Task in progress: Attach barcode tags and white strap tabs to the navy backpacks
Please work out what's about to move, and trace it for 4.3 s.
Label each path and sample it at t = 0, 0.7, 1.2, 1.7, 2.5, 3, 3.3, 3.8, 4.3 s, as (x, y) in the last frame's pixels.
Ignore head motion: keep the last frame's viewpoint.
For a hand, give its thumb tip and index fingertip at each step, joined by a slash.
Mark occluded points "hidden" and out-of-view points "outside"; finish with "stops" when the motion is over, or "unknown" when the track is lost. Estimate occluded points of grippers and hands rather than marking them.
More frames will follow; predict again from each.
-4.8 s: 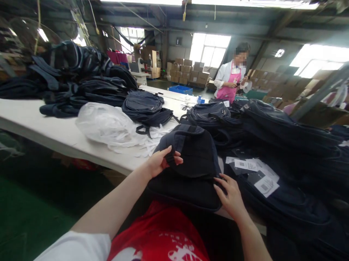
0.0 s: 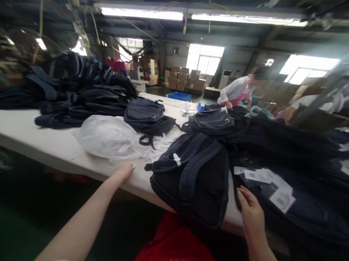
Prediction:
white strap tab: hidden (222, 186) (222, 164) (275, 137) (276, 187) (265, 232) (235, 233) (241, 204) (225, 192)
right hand: (240, 192)/(239, 191) (218, 192)/(211, 185) (213, 162)/(220, 170) (260, 138)/(257, 145) (264, 181)/(266, 191) (251, 226)/(252, 238) (231, 234)/(232, 245) (243, 207)/(242, 222) (215, 195)/(221, 203)

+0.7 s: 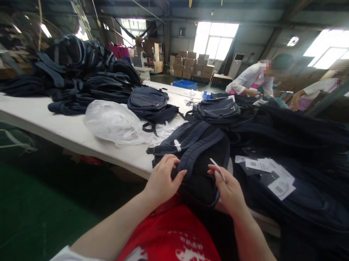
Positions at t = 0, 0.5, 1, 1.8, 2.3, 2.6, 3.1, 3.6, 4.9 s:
white strap tab: (218, 169) (219, 148) (277, 119) (269, 169) (254, 211) (226, 210) (235, 186) (221, 175) (203, 168)
left hand: (185, 174)/(183, 167) (189, 167)/(193, 167) (250, 171)/(263, 201) (225, 156)/(234, 159) (218, 157)/(236, 171) (217, 169)/(227, 179) unknown
right hand: (213, 174)/(207, 168) (210, 146)/(217, 154) (260, 122)/(256, 128) (258, 162)/(259, 173) (241, 204)/(242, 215) (222, 210)/(223, 220) (236, 189)/(234, 202) (210, 177)/(216, 185) (205, 167)/(205, 170)

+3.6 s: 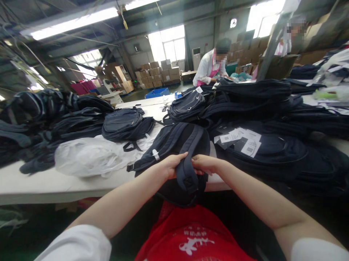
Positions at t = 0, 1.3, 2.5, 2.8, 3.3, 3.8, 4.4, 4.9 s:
white strap tab: (194, 160) (180, 161) (175, 164) (174, 164) (178, 166) (180, 166) (179, 165) (183, 163)
left hand: (188, 154)/(192, 161) (184, 163)/(185, 168) (177, 164)/(181, 170) (176, 162)/(181, 169) (178, 163)/(182, 168) (178, 169)/(182, 172) (179, 169)/(183, 170) (182, 166)/(184, 168)
right hand: (186, 166)/(193, 170) (181, 160)/(183, 162) (178, 163)/(179, 166) (175, 160)/(175, 161) (174, 159)/(177, 163) (176, 163)/(178, 164) (175, 155)/(178, 156) (199, 168)/(201, 171)

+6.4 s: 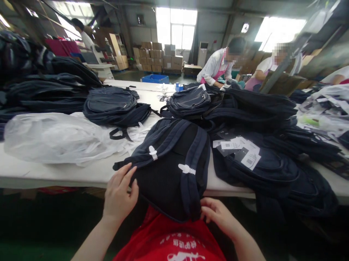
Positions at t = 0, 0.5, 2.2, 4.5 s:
navy backpack: (170, 165) (166, 168) (162, 164) (167, 152)
white strap tab: (187, 169) (200, 162) (185, 161) (177, 146)
left hand: (136, 181)/(138, 167) (125, 182)/(126, 162) (133, 162)/(130, 162) (136, 149)/(136, 148)
right hand: (201, 206)/(197, 208) (226, 200)/(214, 196) (194, 200)/(190, 203) (191, 152)/(194, 152)

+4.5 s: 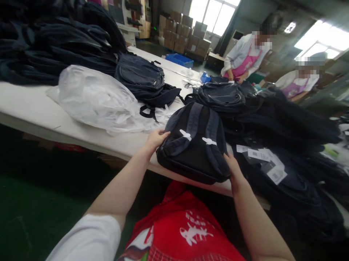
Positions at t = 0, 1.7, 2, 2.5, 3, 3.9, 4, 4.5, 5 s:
white strap tab: (209, 141) (223, 124) (221, 125) (215, 131) (212, 133) (206, 136) (206, 136) (205, 138) (201, 138)
left hand: (170, 132)/(167, 132) (188, 153)/(194, 142) (182, 155)/(188, 144) (173, 151)/(177, 148) (168, 156)/(172, 147) (185, 135)/(188, 126) (193, 136)/(193, 125) (192, 147)/(188, 137) (188, 148)/(188, 138)
right hand: (221, 151)/(220, 151) (225, 140)/(228, 136) (226, 141)/(229, 139) (221, 155)/(220, 150) (219, 164)/(221, 151) (217, 163)/(209, 156) (217, 164)/(209, 156) (229, 152)/(224, 147) unknown

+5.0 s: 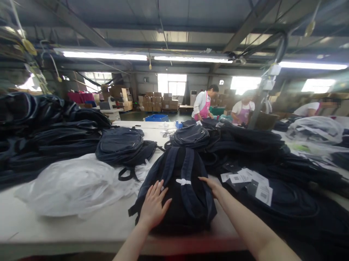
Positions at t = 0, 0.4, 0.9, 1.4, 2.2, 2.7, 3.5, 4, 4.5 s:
navy backpack: (174, 187) (181, 208) (167, 220) (152, 213) (159, 202) (148, 208) (153, 220) stops
white strap tab: (183, 182) (176, 208) (162, 214) (145, 220) (149, 223) (147, 228) stops
black and white barcode tag set: hidden hidden hidden hidden (248, 190) (261, 189) (242, 213) (266, 241) (285, 245)
left hand: (169, 200)/(168, 188) (157, 210)/(164, 193) (196, 175)/(194, 171) (199, 181)/(196, 171) (199, 181)/(196, 171) (198, 178)/(197, 171) (247, 225)/(244, 206) (269, 250)/(258, 245) (268, 243)/(271, 245)

